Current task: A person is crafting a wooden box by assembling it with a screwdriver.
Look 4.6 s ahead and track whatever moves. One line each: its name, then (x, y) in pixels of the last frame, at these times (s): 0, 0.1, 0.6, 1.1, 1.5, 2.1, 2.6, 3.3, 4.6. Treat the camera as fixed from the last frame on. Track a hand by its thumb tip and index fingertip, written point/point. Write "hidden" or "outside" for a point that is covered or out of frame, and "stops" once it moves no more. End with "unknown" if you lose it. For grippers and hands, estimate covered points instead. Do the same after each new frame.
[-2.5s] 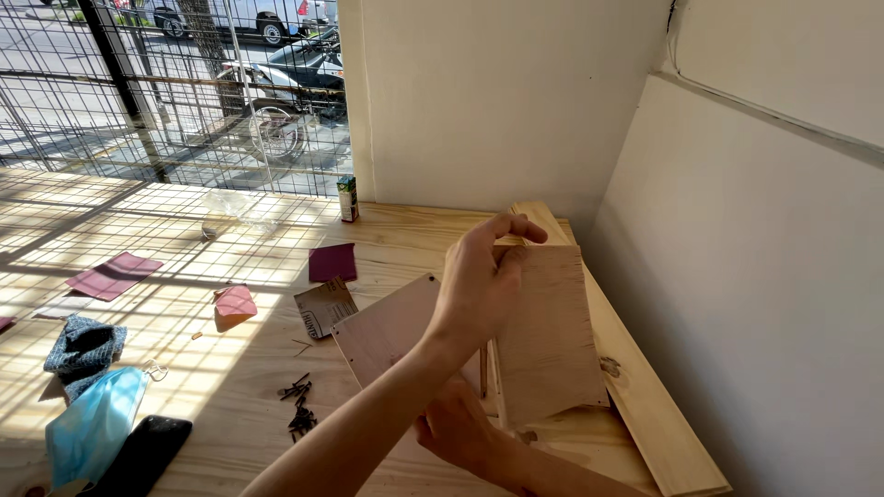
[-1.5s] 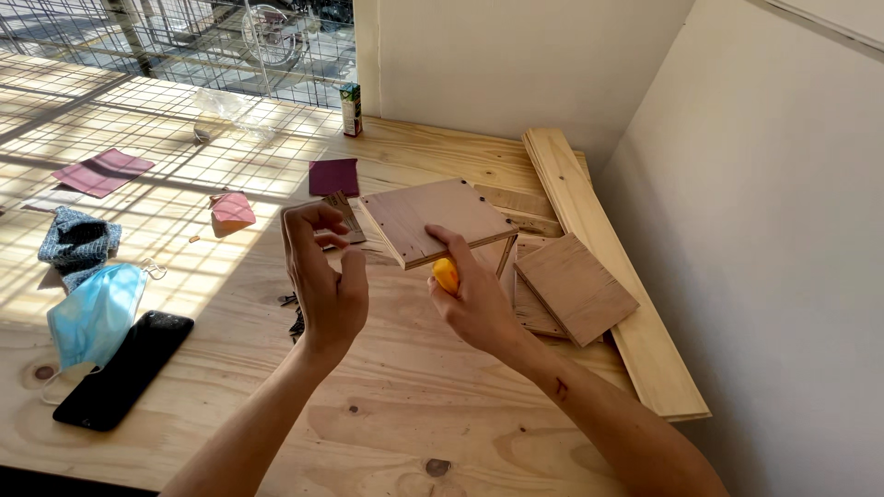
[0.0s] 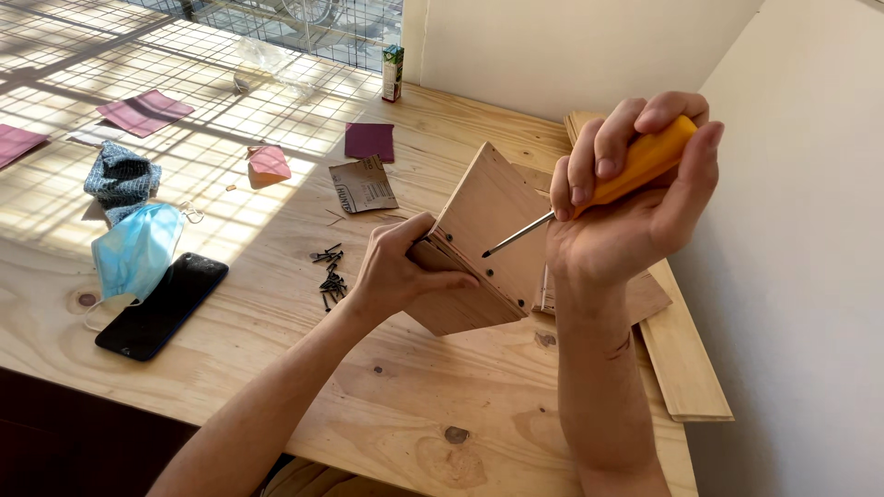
yellow-handled screwdriver: (608, 184) (602, 185) (555, 181) (520, 182) (495, 183) (516, 201) (518, 206) (513, 173) (517, 204)
partly assembled wooden box: (483, 248) (485, 248) (492, 260) (485, 266) (487, 268) (488, 263) (473, 257) stops
black screw: (449, 237) (449, 237) (449, 237) (453, 277) (453, 278) (457, 277) (451, 271) (448, 267) (430, 269)
left hand: (478, 284)/(424, 254) (483, 286)/(426, 255) (505, 298)/(459, 279) (499, 309)/(492, 298) (499, 309)/(495, 298) (500, 303)/(490, 306) (490, 287)/(434, 303) (491, 292)/(446, 306) (488, 288)/(461, 299)
right hand: (713, 124)/(640, 136) (706, 125)/(635, 146) (642, 101)/(582, 128) (578, 104)/(528, 132) (530, 110)/(486, 108) (584, 107)/(551, 148) (587, 103)/(554, 173) (592, 83)/(536, 116) (602, 103)/(575, 140)

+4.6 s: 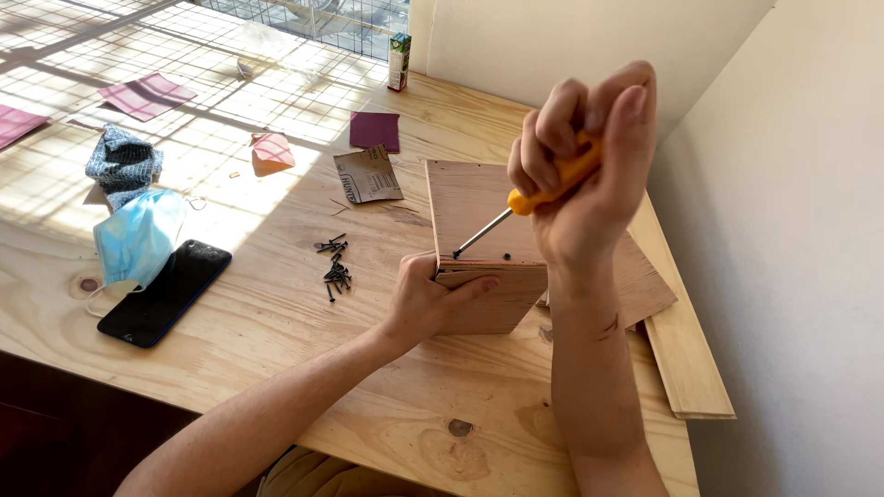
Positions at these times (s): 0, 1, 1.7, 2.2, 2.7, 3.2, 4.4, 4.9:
yellow-handled screwdriver: (536, 193) (530, 169) (527, 174) (512, 172) (519, 162) (524, 170) (529, 206) (530, 198)
black screw: (456, 254) (466, 274) (467, 271) (467, 269) (464, 265) stops
left hand: (495, 281)/(467, 291) (501, 299)/(483, 297) (504, 298)/(472, 308) (504, 298)/(488, 296) (501, 292)/(462, 304) (502, 293)/(471, 301) (500, 292)/(450, 299) (499, 292)/(454, 301)
right hand: (631, 89)/(597, 129) (606, 73)/(581, 126) (598, 76)/(551, 115) (573, 81)/(533, 107) (575, 71)/(540, 85) (586, 92)/(549, 91) (660, 93)/(613, 158) (637, 105)/(584, 160)

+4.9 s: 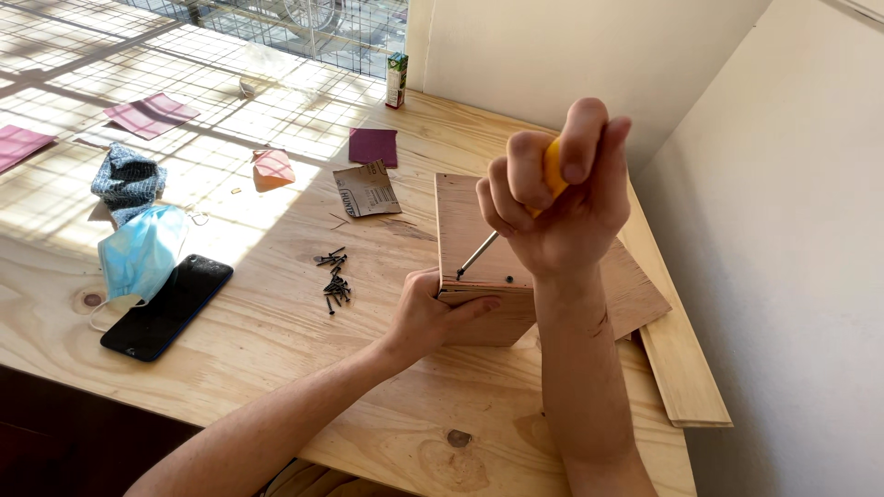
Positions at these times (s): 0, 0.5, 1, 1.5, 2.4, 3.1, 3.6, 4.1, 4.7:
yellow-handled screwdriver: (522, 210) (517, 212) (512, 214) (502, 176) (506, 175) (506, 176) (515, 176) (509, 172) (506, 172)
left hand: (496, 301)/(452, 311) (496, 301)/(472, 307) (496, 298)/(456, 309) (495, 297)/(482, 295) (496, 300)/(464, 310) (495, 299)/(464, 309) stops
right hand: (618, 124)/(571, 175) (601, 114)/(570, 174) (527, 180)/(543, 177) (525, 108)/(527, 88) (539, 126)/(530, 85) (555, 127)/(529, 88) (549, 133)/(550, 101) (555, 125)/(541, 86) (549, 132)/(541, 86)

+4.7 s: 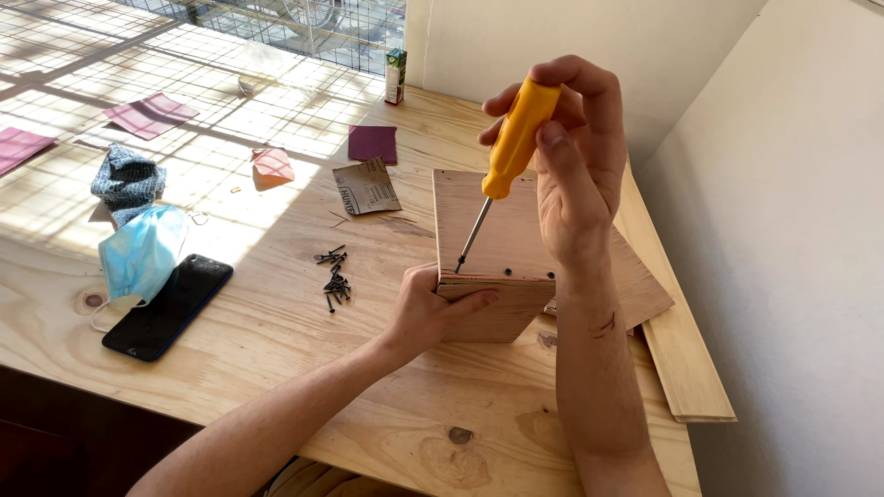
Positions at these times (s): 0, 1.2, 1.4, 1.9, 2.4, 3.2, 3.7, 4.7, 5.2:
yellow-handled screwdriver: (504, 166) (520, 163) (516, 158) (516, 158) (516, 195) (480, 210) (407, 213) (568, 170) (555, 181)
black screw: (460, 262) (462, 262) (463, 263) (465, 263) (306, 289) stops
right hand: (547, 124)/(539, 78) (574, 119)/(562, 77) (551, 115)/(549, 66) (533, 125)/(541, 63) (476, 225)/(490, 220) (442, 234)/(464, 227) (367, 230)/(362, 200) (612, 89)/(577, 122) (593, 115)/(558, 155)

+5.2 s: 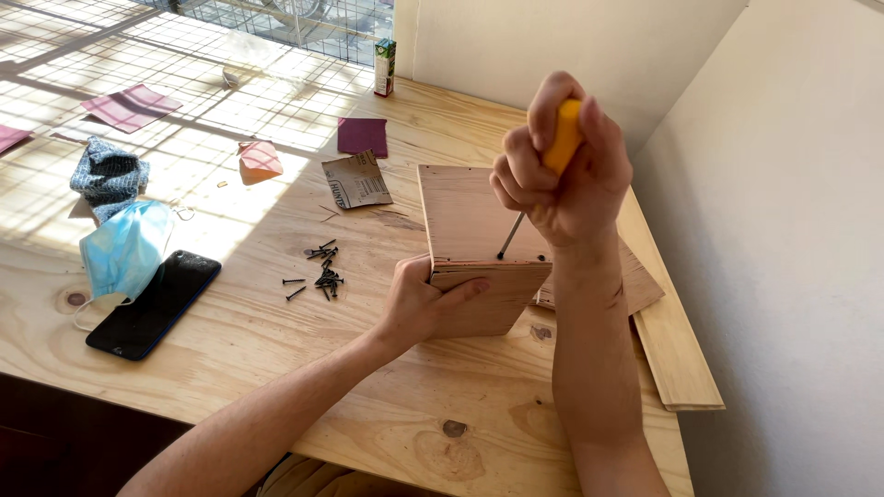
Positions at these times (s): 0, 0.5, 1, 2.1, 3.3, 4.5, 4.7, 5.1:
yellow-handled screwdriver: (546, 168) (569, 198) (558, 207) (564, 204) (538, 170) (547, 177) (563, 187) (533, 172)
right hand: (584, 100)/(549, 142) (626, 137)/(639, 147) (628, 140)/(624, 171) (628, 137)/(597, 194) (577, 81)/(543, 106) (597, 79)/(575, 112) (684, 75)/(628, 135) (569, 71)/(542, 113)

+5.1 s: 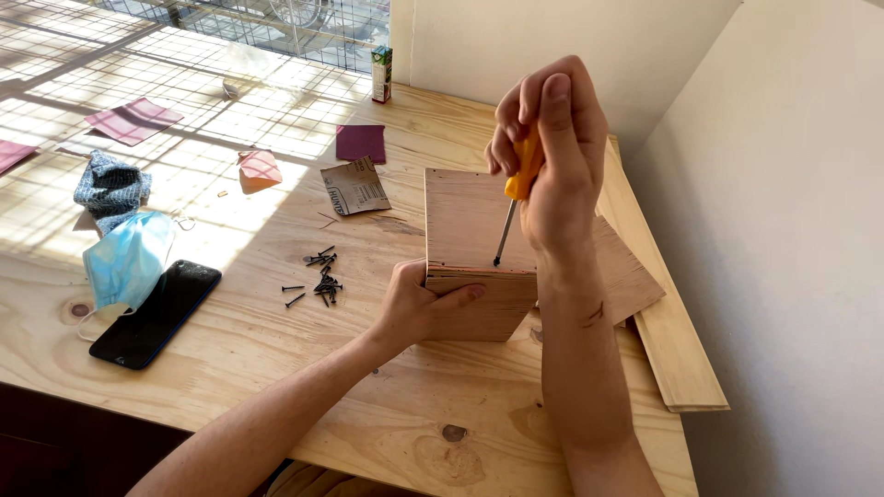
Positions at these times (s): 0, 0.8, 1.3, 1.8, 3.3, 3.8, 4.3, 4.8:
yellow-handled screwdriver: (522, 177) (540, 183) (530, 180) (548, 195) (558, 199) (552, 181) (537, 165) (538, 176)
right hand: (554, 78)/(530, 119) (604, 88)/(572, 130) (605, 85)/(559, 128) (674, 92)/(619, 150) (678, 86)/(634, 160) (651, 80)/(602, 138) (556, 95)/(556, 72) (584, 116)/(564, 98)

